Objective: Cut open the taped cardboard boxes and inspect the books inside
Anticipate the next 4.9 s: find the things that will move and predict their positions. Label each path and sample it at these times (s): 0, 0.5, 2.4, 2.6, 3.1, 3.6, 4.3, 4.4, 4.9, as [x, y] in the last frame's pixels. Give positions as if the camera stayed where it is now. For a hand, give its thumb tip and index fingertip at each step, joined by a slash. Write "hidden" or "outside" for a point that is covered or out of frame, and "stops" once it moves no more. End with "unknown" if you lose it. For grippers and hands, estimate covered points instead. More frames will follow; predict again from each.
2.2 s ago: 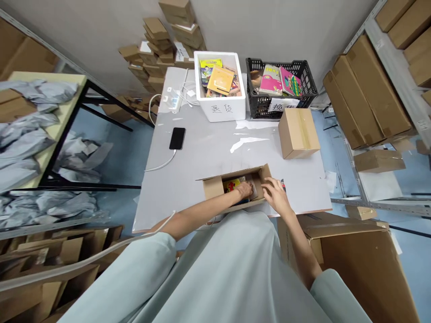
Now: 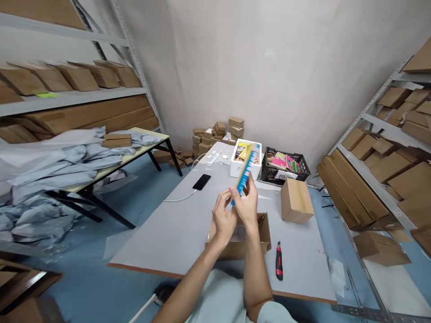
yellow book with blue spine: [244, 173] [246, 179] [262, 197] [251, 187] [211, 187] [222, 178] [242, 197] [243, 185] [237, 194]
left hand: [238, 197]/[236, 192] [229, 195]/[228, 191] [264, 219]/[271, 214] [245, 203]/[242, 193] [221, 203]/[223, 199] [224, 188]/[226, 185] [224, 190]/[216, 178] [227, 193]/[218, 174] [232, 175]/[227, 187]
right hand: [236, 182]/[243, 172] [253, 188]/[251, 181] [263, 180]/[243, 177] [265, 179]/[257, 182] [199, 208]/[194, 199] [231, 191]/[230, 185] [254, 193]/[254, 185] [255, 191]/[258, 180] [246, 202]/[243, 202]

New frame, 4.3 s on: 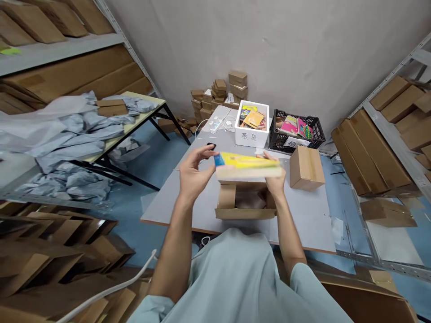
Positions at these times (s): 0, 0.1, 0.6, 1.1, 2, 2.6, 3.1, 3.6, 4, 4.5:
yellow book with blue spine: [248, 166] [247, 153] [242, 162] [255, 185] [255, 170] [250, 117] stops
opened cardboard box: [246, 200] [246, 200] [246, 200] [246, 200] [246, 200] [246, 200] [239, 200] [106, 281] hidden hidden
left hand: [223, 161]/[213, 146] [226, 164]/[215, 142] [232, 143]/[227, 157] [242, 179]/[239, 175] [239, 171]/[241, 169] [211, 147]/[211, 144] [208, 194]/[215, 198] [61, 265]/[112, 250] unknown
right hand: [259, 164]/[259, 155] [261, 162]/[264, 149] [251, 172]/[248, 173] [263, 189]/[270, 177] [262, 174]/[262, 169] [275, 160]/[276, 159] [269, 195]/[270, 199] [203, 209]/[206, 214] outside outside

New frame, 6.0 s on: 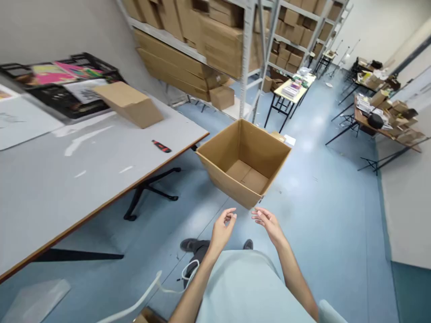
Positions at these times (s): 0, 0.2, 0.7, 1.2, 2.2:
left hand: [235, 214]/[236, 210] [284, 221]/[283, 218] [323, 193]/[320, 194] [330, 154]/[328, 157] [285, 118]/[277, 118]
right hand: [258, 210]/[254, 208] [298, 218]/[290, 216] [332, 191]/[322, 193] [338, 157]/[332, 160] [294, 117]/[294, 116]

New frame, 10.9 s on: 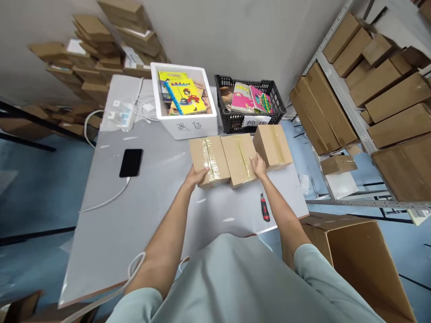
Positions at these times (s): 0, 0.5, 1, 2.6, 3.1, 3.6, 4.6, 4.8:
long taped cardboard box: [272, 146] [272, 146] [279, 154] [223, 216] [210, 219] [208, 214] [205, 225] [205, 225]
left hand: [213, 167]/[203, 162] [252, 154]/[242, 144] [281, 166]/[276, 155] [197, 252]/[191, 226] [175, 239]/[178, 229] [161, 244]/[172, 234] [160, 245]/[163, 238] [161, 244]/[164, 238]
right hand: [249, 157]/[253, 153] [265, 150]/[269, 144] [294, 160]/[287, 168] [240, 226]/[244, 218] [230, 230]/[233, 222] [233, 232]/[238, 219] [228, 238]/[235, 222] [227, 237]/[234, 222]

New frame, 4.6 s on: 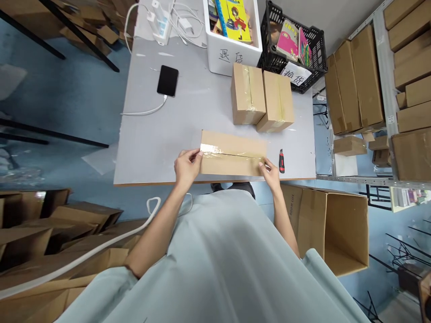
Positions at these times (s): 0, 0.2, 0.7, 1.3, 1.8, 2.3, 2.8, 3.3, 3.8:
long taped cardboard box: [233, 154] [231, 156] [230, 156] [232, 153] [230, 151] [230, 151] [226, 153] [234, 159] [247, 159]
left hand: [201, 153]/[201, 150] [199, 154]/[200, 152] [193, 153]/[199, 156] [196, 156]/[201, 162] [203, 151]/[202, 153] [196, 160]/[204, 164] [193, 156]/[191, 149] [197, 156]/[201, 154] [228, 157]/[228, 156]
right hand: [258, 162]/[260, 157] [255, 164]/[258, 159] [256, 167]/[263, 159] [260, 168]/[259, 163] [259, 156]/[257, 154] [256, 167]/[252, 169] [259, 160]/[255, 157] [246, 165]/[259, 157] [274, 160]/[274, 153]

